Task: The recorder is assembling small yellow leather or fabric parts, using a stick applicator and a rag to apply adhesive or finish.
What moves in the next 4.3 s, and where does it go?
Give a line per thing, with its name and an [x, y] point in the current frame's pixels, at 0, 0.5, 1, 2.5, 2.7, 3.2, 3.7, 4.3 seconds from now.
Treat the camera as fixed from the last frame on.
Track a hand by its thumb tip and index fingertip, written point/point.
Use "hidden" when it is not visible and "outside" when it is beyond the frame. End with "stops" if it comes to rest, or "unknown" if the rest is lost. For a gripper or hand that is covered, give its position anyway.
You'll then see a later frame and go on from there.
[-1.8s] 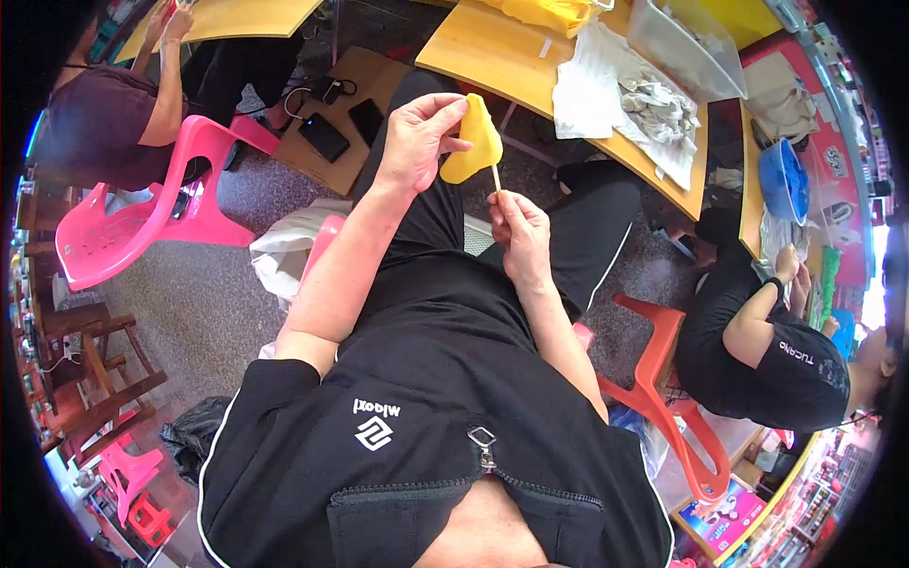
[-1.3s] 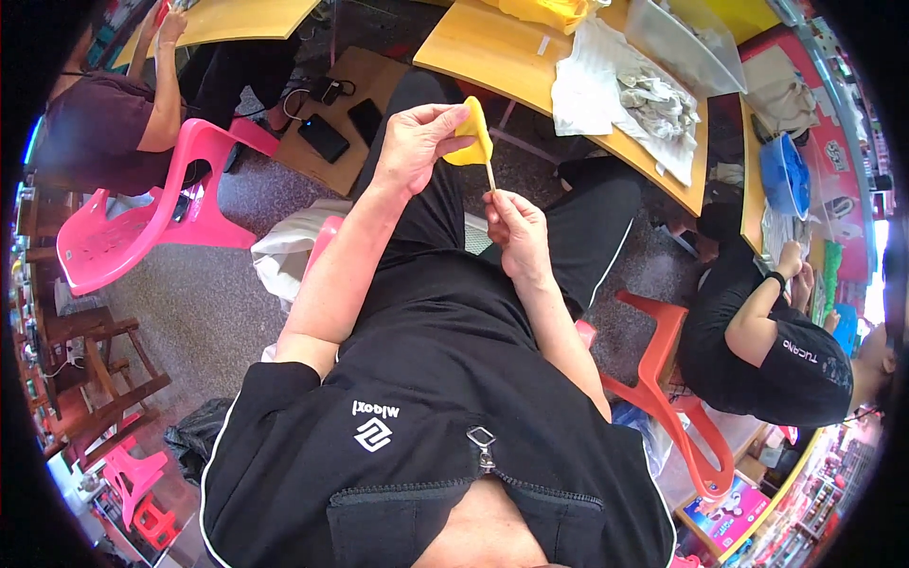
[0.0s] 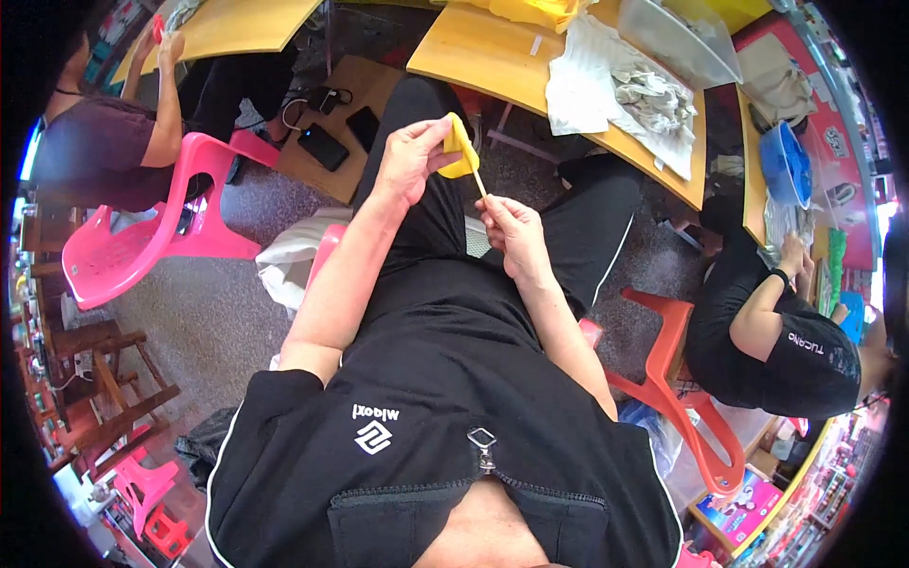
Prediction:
yellow balloon-like fabric piece: [459, 149] [457, 150] [451, 152] [444, 109] [439, 103] [457, 113] [451, 151] [444, 164]
thin wooden stick: [480, 185] [479, 187] [476, 178] [596, 75] [575, 77] stops
left hand: [443, 120]/[454, 123] [438, 125]/[451, 126] [449, 127]/[452, 128] [423, 99]/[447, 99] [420, 94]/[444, 92] [439, 101]/[462, 100] [435, 136]/[458, 140] [429, 150]/[451, 155]
right hand: [488, 199]/[478, 207] [488, 201]/[477, 209] [489, 199]/[478, 204] [592, 92]/[595, 85] [593, 100]/[601, 86] [610, 134]/[610, 134] [664, 64]/[663, 62] [652, 70]/[658, 65]

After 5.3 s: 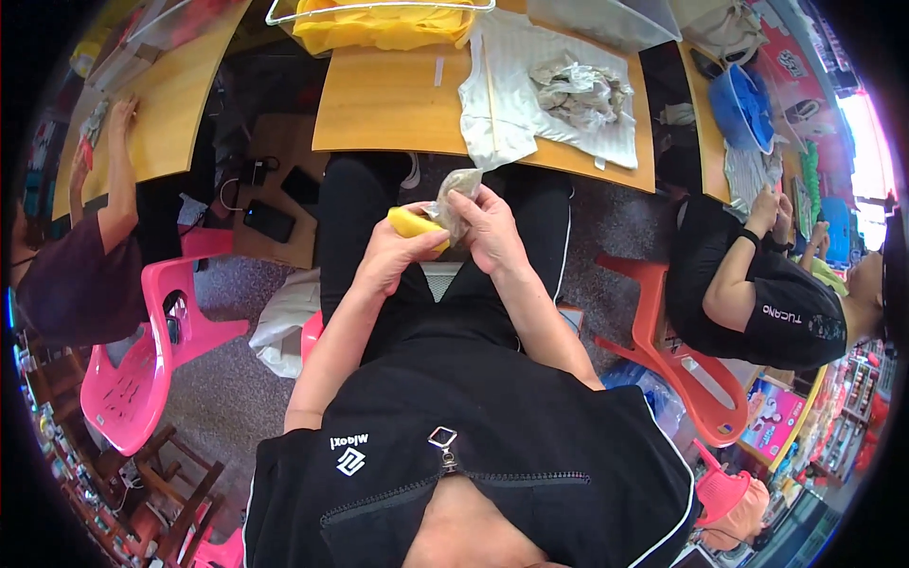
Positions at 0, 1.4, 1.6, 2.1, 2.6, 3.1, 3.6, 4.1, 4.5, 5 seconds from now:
yellow balloon-like fabric piece: [415, 226] [424, 254] [405, 229] [411, 222] [417, 224] [423, 225] [439, 230] [435, 207] [433, 197] [434, 209]
crumpled gray fabric piece: [456, 199] [455, 228] [471, 225] [448, 222] [452, 228] [454, 227] [458, 227] [452, 229] [453, 228] [457, 237]
left hand: [444, 230]/[435, 211] [444, 253]/[441, 249] [413, 230]/[417, 221] [413, 223]/[413, 213] [425, 227]/[422, 214] [425, 226]/[416, 209] [439, 230]/[435, 232] [427, 222]/[423, 219] [431, 221]/[429, 214] [441, 233]/[435, 228]
right hand: [454, 195]/[452, 187] [479, 203]/[465, 197] [478, 202]/[469, 199] [437, 223]/[439, 217] [436, 233]/[440, 221] [441, 229]/[445, 216] [443, 225]/[453, 213] [441, 229]/[440, 221] [442, 229]/[443, 222] [449, 230]/[448, 221]

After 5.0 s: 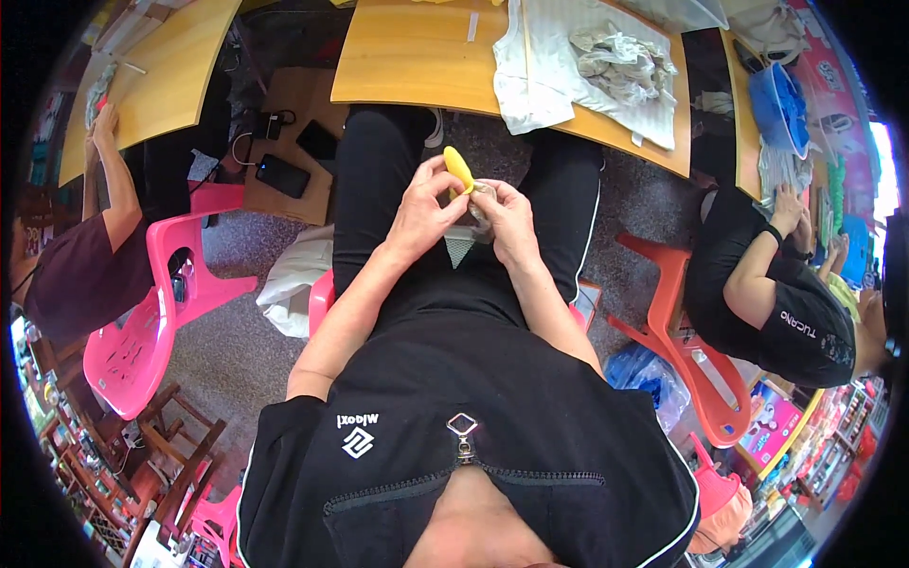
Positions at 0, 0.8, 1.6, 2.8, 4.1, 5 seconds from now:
yellow balloon-like fabric piece: [459, 170] [460, 185] [457, 194] [460, 201] [468, 202] [474, 218]
crumpled gray fabric piece: [481, 202] [479, 201] [478, 214] [468, 231] [468, 229] [495, 189]
left hand: [465, 196]/[459, 190] [467, 193]/[456, 170] [463, 194]/[469, 195] [466, 207]/[465, 202] [464, 216]/[474, 208] [471, 202]/[469, 196]
right hand: [473, 194]/[472, 184] [473, 190]/[475, 184] [466, 200]/[472, 192] [469, 196]/[464, 195] [487, 216]/[485, 193] [492, 203]/[498, 200]

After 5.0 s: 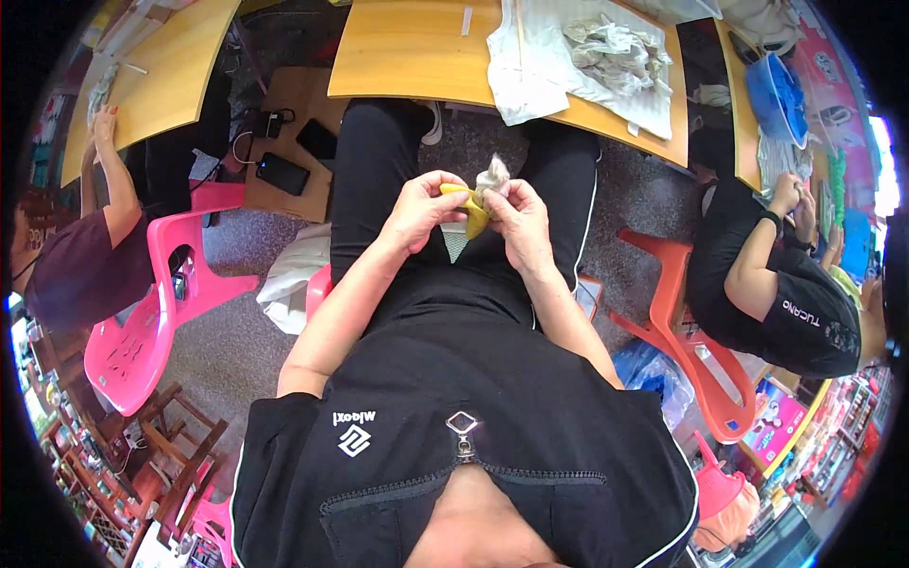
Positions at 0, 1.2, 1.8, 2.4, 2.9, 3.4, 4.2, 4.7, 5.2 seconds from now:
yellow balloon-like fabric piece: [470, 209] [464, 203] [467, 193] [471, 180] [464, 196] [468, 180] [456, 199] [463, 191] [473, 175]
crumpled gray fabric piece: [491, 180] [477, 179] [483, 177] [493, 183] [479, 182] [480, 185] [467, 193] [471, 192] hidden
left hand: [467, 193]/[465, 188] [454, 203]/[449, 196] [463, 182]/[463, 181] [468, 181]/[466, 184] [467, 170]/[468, 172] [469, 171]/[468, 172] [458, 183]/[455, 182] [460, 180]/[461, 178] [473, 184]/[462, 153]
right hand: [489, 194]/[494, 191] [478, 198]/[495, 160] [489, 180]/[495, 160] [478, 186]/[493, 177] [480, 193]/[485, 176] [480, 193]/[482, 179] [470, 199]/[468, 187] [478, 194]/[477, 182] [484, 187]/[487, 184]

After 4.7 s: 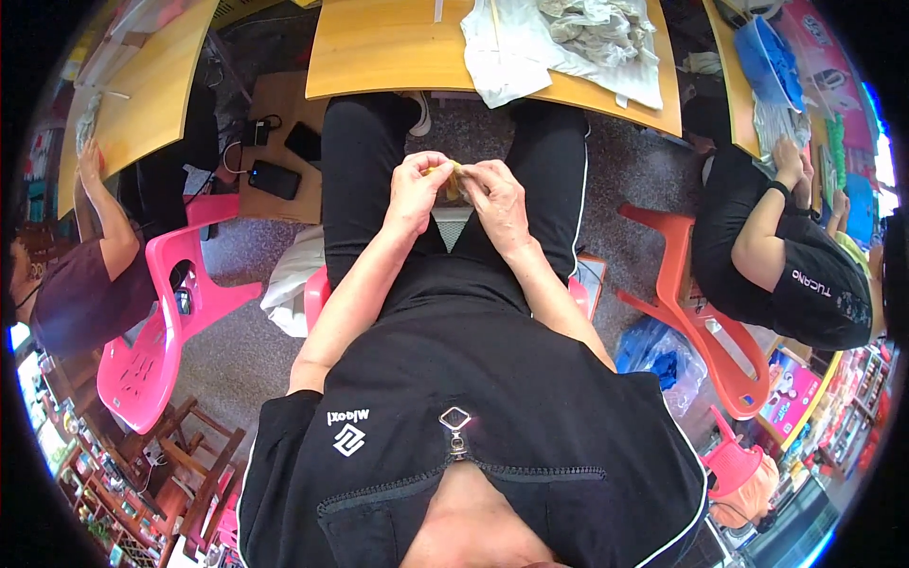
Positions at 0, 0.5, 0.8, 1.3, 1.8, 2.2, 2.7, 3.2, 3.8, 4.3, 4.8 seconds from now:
yellow balloon-like fabric piece: [453, 179] [460, 161] [463, 168] [454, 184] [436, 183] [447, 184] [437, 179] [432, 25] outside [438, 61] [404, 122]
left hand: [449, 168]/[450, 166] [461, 171]/[448, 140] [470, 192]/[469, 172] [465, 207]/[463, 190] [435, 164]/[452, 170] [455, 183]/[457, 177] [455, 190]/[460, 184] [455, 190]/[455, 157] [462, 178]/[470, 165] [434, 151]/[443, 135] [403, 118]/[411, 102]
right hand: [468, 180]/[466, 168] [474, 172]/[477, 169] [478, 173]/[481, 171] [465, 186]/[468, 179] [452, 192]/[448, 179] [465, 176]/[464, 167] [460, 186]/[452, 176] [459, 44]/[453, 25] outside [450, 55]/[448, 41] [437, 115]/[438, 104]

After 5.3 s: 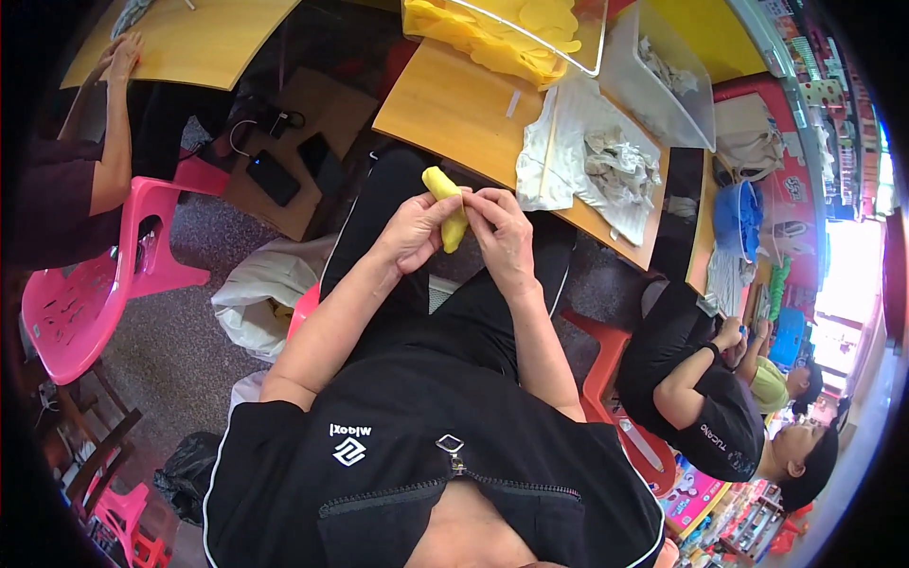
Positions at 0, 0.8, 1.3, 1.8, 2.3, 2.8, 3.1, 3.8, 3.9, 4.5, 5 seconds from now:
yellow balloon-like fabric piece: [449, 204] [442, 191] [444, 197] [442, 206] [442, 209] [446, 212] [447, 213] [459, 222] [461, 219] [457, 227] [458, 229]
left hand: [455, 197]/[464, 197] [437, 183]/[467, 184] [437, 193]/[458, 188] [443, 206]/[454, 196] [443, 209]/[457, 204] [447, 212]/[458, 205] [447, 215]/[458, 200] [454, 204]/[463, 210] [451, 201]/[462, 204] [455, 219]/[458, 217] [457, 227]/[459, 220]
right hand: [471, 208]/[470, 191] [449, 220]/[451, 208] [454, 217]/[464, 205] [454, 225]/[461, 222] [454, 225]/[457, 223] [456, 227]/[459, 222] [462, 226]/[466, 219] [486, 232]/[486, 223] [488, 229]/[487, 219] [473, 234]/[467, 229] [466, 239]/[470, 241]

